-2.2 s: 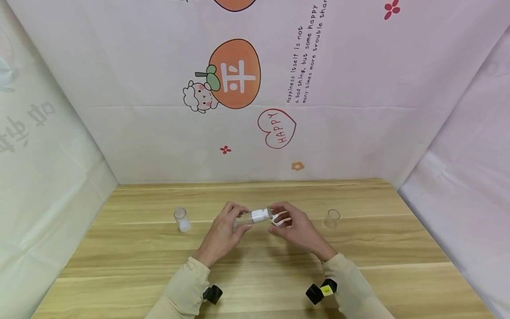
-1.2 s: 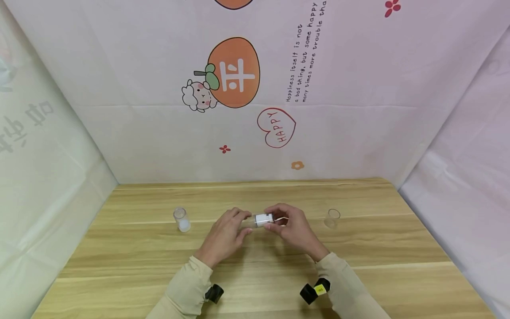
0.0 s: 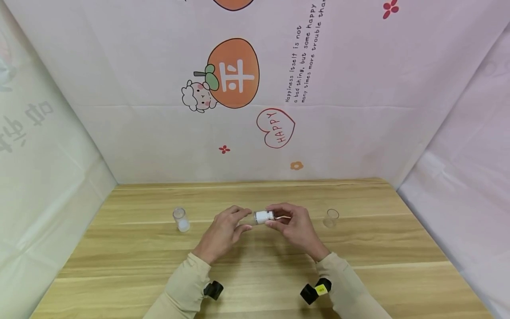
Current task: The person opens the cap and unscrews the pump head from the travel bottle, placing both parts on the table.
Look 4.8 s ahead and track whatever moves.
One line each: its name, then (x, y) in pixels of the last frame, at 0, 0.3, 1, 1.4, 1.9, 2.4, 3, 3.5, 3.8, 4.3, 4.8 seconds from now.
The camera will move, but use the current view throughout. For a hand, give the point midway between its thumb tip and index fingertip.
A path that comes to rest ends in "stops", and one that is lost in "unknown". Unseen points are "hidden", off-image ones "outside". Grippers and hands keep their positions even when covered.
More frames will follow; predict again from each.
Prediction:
clear plastic cap: (269, 216) (269, 217) (269, 220) (271, 221) (274, 218) (289, 213) (303, 211) (301, 216) (299, 217) stops
right hand: (271, 217) (271, 218) (272, 220) (272, 221) (273, 220) (284, 214) (297, 209) (300, 212) (299, 214) stops

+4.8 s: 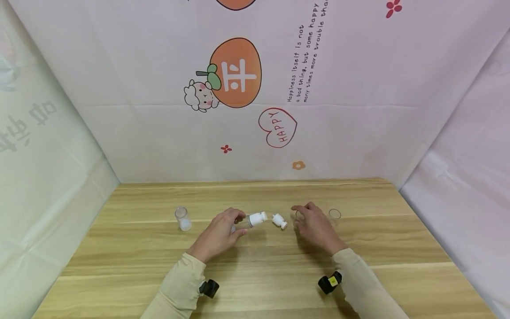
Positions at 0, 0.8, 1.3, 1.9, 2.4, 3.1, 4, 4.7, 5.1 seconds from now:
white pump head: (258, 218) (260, 218) (261, 217) (266, 219) (267, 218) (268, 220) stops
left hand: (252, 224) (253, 222) (254, 223) (258, 223) (259, 223) (261, 225) stops
right hand: (299, 216) (294, 211) (280, 216) (268, 221) (266, 221) (267, 223) (266, 225) (266, 219) (268, 221)

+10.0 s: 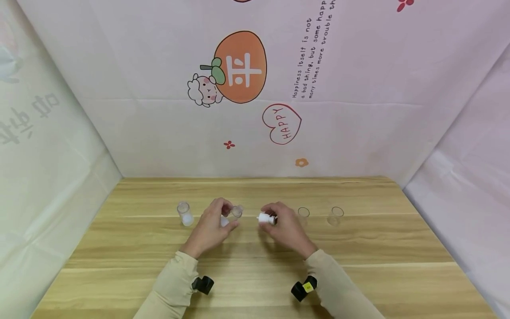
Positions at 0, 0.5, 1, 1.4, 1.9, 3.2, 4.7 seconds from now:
clear travel bottle: (231, 217) (228, 217) (225, 217) (225, 217) (224, 215) (220, 213) (220, 213)
white pump head: (266, 218) (256, 221) stops
left hand: (240, 216) (237, 217) (234, 218) (234, 217) (232, 215) (228, 212) (227, 212)
right hand: (266, 219) (258, 221) (255, 221) (256, 220) (255, 218) (260, 216) (279, 219)

